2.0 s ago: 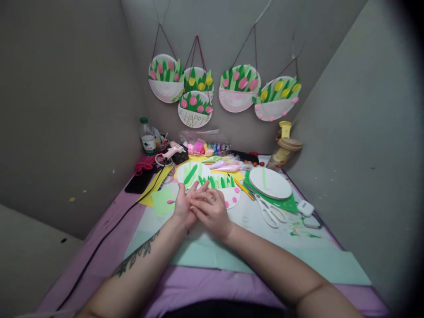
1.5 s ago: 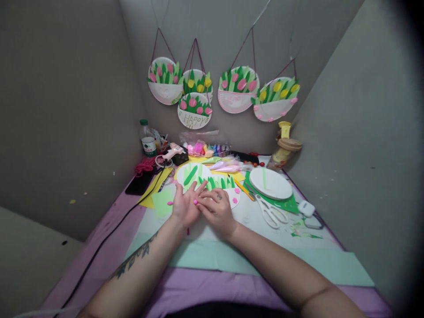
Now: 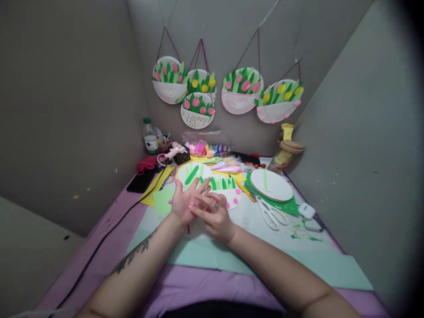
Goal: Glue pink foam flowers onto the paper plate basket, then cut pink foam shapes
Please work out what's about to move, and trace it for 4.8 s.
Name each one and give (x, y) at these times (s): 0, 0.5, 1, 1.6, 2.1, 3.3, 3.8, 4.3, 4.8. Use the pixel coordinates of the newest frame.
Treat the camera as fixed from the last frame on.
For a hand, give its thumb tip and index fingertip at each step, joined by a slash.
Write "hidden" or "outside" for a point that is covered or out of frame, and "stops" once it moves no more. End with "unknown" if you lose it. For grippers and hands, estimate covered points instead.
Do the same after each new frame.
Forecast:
small pink clay ball: (192, 204) (195, 200) (200, 200) (197, 206) (192, 205) (197, 205) stops
left hand: (180, 180)/(200, 178) (181, 180)/(201, 179) (183, 178)/(198, 175) (189, 205)/(191, 207) (192, 205)/(191, 205) (195, 204)/(196, 203) stops
right hand: (204, 212)/(191, 205) (203, 207)/(192, 200) (204, 200)/(201, 198) (197, 206)/(194, 204) (212, 205)/(204, 201) (211, 210)/(203, 206) (207, 210)/(199, 207) (207, 209)/(198, 206) (207, 207)/(201, 202)

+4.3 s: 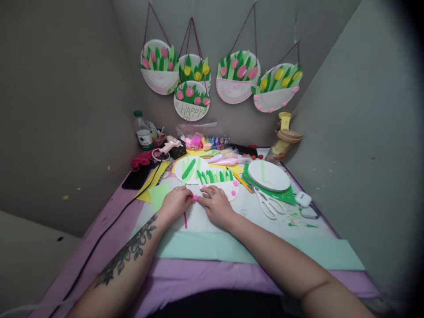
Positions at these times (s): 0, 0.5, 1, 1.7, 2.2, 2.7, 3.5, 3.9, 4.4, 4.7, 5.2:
small pink clay piece: hidden hidden hidden (168, 194) (198, 198) (197, 197) (198, 198) (198, 198) (190, 192) (188, 191) (184, 189)
left hand: (193, 198)/(193, 199) (192, 196)/(192, 197) (185, 191)/(188, 189) (170, 193)/(165, 194) (197, 198)/(195, 199) (199, 198)/(195, 197) (198, 198)/(197, 198) (199, 198)/(198, 203) (189, 189)/(188, 189) (188, 186)/(186, 182) (185, 185)/(184, 191)
right hand: (205, 202)/(196, 200) (204, 199)/(198, 196) (202, 197)/(198, 194) (208, 198)/(199, 195) (200, 199)/(196, 196) (200, 198)/(196, 196) (200, 198)/(197, 197) (200, 199)/(194, 195) (209, 189)/(206, 190) (214, 184)/(211, 181) (208, 189)/(209, 189)

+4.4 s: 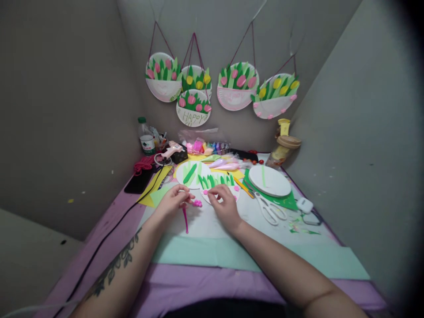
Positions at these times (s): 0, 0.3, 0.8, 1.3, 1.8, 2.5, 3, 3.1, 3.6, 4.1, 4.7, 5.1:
small pink clay piece: (192, 196) (190, 195) (186, 194) (189, 193) (189, 193) (188, 192) (186, 190) (186, 190) (187, 190) (186, 187) stops
left hand: (191, 194)/(189, 193) (190, 190)/(188, 187) (187, 189)/(185, 195) (191, 196)/(187, 193) (191, 196)/(190, 192) (187, 191)/(185, 187) (185, 187)/(184, 189) (185, 188)/(185, 188) (188, 191)/(185, 187) (189, 193)/(185, 184) (185, 188)/(181, 181) (185, 191)/(180, 182)
right hand: (210, 194)/(207, 195) (215, 189)/(212, 186) (210, 194)/(210, 194) (209, 195)/(209, 193) (211, 193)/(207, 194) (208, 197)/(206, 194) (209, 195)/(210, 198) (211, 194)/(209, 196) (211, 194)/(206, 193) (207, 199)/(209, 197) (208, 197)/(211, 198) (207, 199)/(206, 197)

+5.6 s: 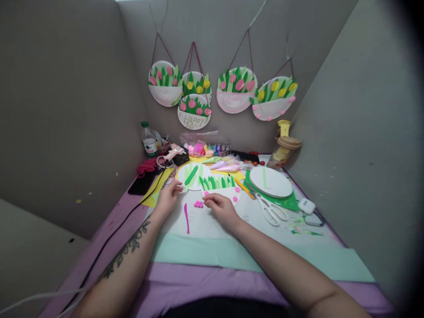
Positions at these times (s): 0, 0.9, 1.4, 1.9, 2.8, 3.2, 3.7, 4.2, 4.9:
small pink clay ball: (205, 199) hidden hidden hidden hidden (195, 208) (195, 211) (190, 211) (193, 207)
left hand: (180, 192)/(183, 185) (185, 190)/(201, 186) (178, 188)/(197, 184) (182, 189)/(199, 184) (182, 187)/(202, 183) (179, 186)/(199, 181) (179, 186)/(199, 181) (177, 185)/(196, 181) (176, 186)/(193, 180)
right hand: (206, 201)/(204, 200) (194, 222)/(186, 210) (197, 226)/(187, 214) (198, 225)/(188, 213) (200, 222)/(190, 210) (201, 220)/(191, 209) (199, 210)/(196, 210) (196, 220)/(189, 211) (196, 218)/(189, 207)

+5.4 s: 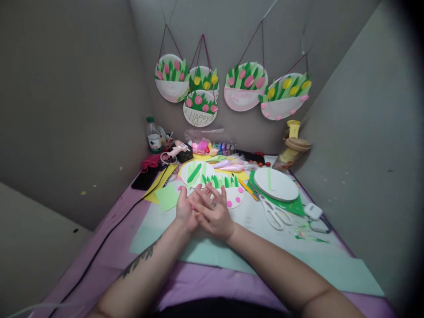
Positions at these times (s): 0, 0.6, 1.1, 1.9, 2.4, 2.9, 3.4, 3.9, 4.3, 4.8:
left hand: (181, 185)/(200, 182) (184, 186)/(201, 182) (186, 186)/(202, 183) (182, 185)/(200, 182) (183, 184)/(202, 181) (184, 184)/(202, 182) (183, 184)/(202, 181) (184, 186)/(200, 182) (183, 185)/(200, 181) (188, 190)/(187, 189)
right hand: (200, 217)/(192, 207) (199, 211)/(195, 209) (201, 207)/(195, 204) (198, 219)/(192, 208) (200, 219)/(192, 211) (202, 217)/(194, 210) (199, 220)/(191, 212) (199, 219)/(191, 212) (201, 210)/(197, 208) (200, 208)/(197, 207)

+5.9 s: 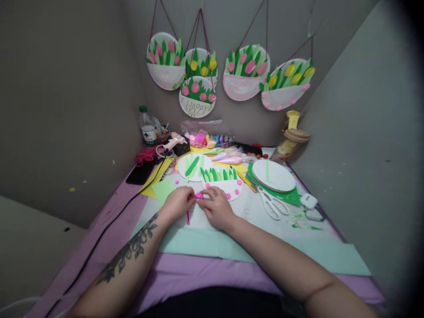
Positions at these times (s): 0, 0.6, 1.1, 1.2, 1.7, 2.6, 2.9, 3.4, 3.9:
left hand: (194, 199)/(193, 200) (198, 200)/(192, 201) (195, 194)/(192, 197) (188, 186)/(187, 188) (180, 180)/(181, 181) (188, 164)/(208, 162) (184, 166)/(203, 162) (184, 168)/(200, 162) (186, 169)/(203, 165)
right hand: (204, 205)/(197, 203) (209, 200)/(201, 196) (211, 199)/(201, 195) (212, 199)/(202, 195) (214, 198)/(203, 194) (201, 194)/(195, 182) (200, 199)/(194, 187) stops

